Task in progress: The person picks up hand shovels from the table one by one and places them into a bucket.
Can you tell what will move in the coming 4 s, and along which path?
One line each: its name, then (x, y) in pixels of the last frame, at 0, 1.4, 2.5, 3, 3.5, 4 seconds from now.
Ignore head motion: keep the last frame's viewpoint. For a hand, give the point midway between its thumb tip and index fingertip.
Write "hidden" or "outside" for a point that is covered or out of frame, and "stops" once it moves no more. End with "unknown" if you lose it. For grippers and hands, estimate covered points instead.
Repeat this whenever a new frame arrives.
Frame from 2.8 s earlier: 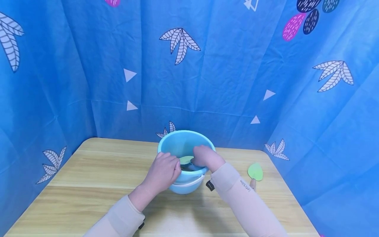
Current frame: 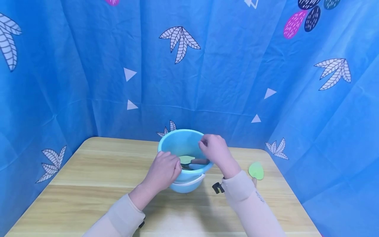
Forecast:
right hand: (198, 144) (226, 151) (243, 170) (248, 175) unknown

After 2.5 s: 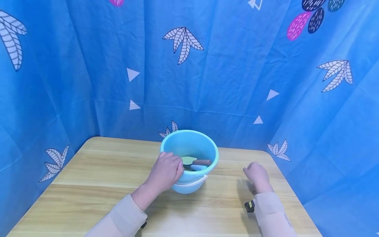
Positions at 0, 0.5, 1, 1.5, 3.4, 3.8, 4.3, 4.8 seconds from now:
green hand shovel with wooden handle: (258, 176) (258, 176) (258, 176) (256, 176) (254, 176) (253, 175) (254, 172) (254, 167)

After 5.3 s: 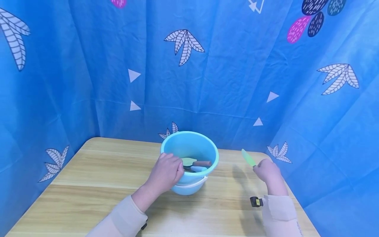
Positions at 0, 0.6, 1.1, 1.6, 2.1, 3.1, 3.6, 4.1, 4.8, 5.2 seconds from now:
green hand shovel with wooden handle: (255, 165) (253, 160) (251, 156) (245, 152) (234, 151) (218, 150) (210, 152) (203, 153) (197, 155) (195, 157)
right hand: (256, 171) (256, 166) (253, 162) (249, 159) (240, 158) (224, 157) (214, 157) (207, 156) (198, 160) (197, 160)

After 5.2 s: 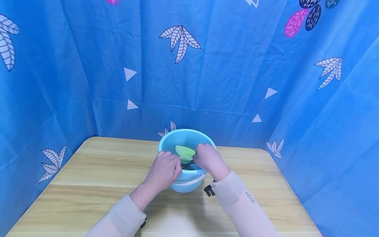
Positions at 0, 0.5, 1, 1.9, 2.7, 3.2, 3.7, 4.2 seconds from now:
right hand: (195, 158) (193, 159) (192, 160) (190, 160) (189, 160) (189, 158) (188, 157) (188, 154)

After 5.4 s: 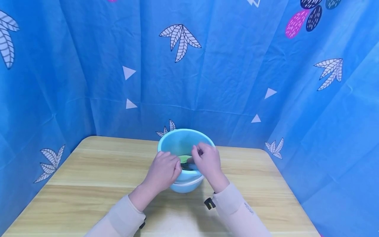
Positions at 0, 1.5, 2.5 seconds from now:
right hand: (193, 152) (190, 167) (194, 173)

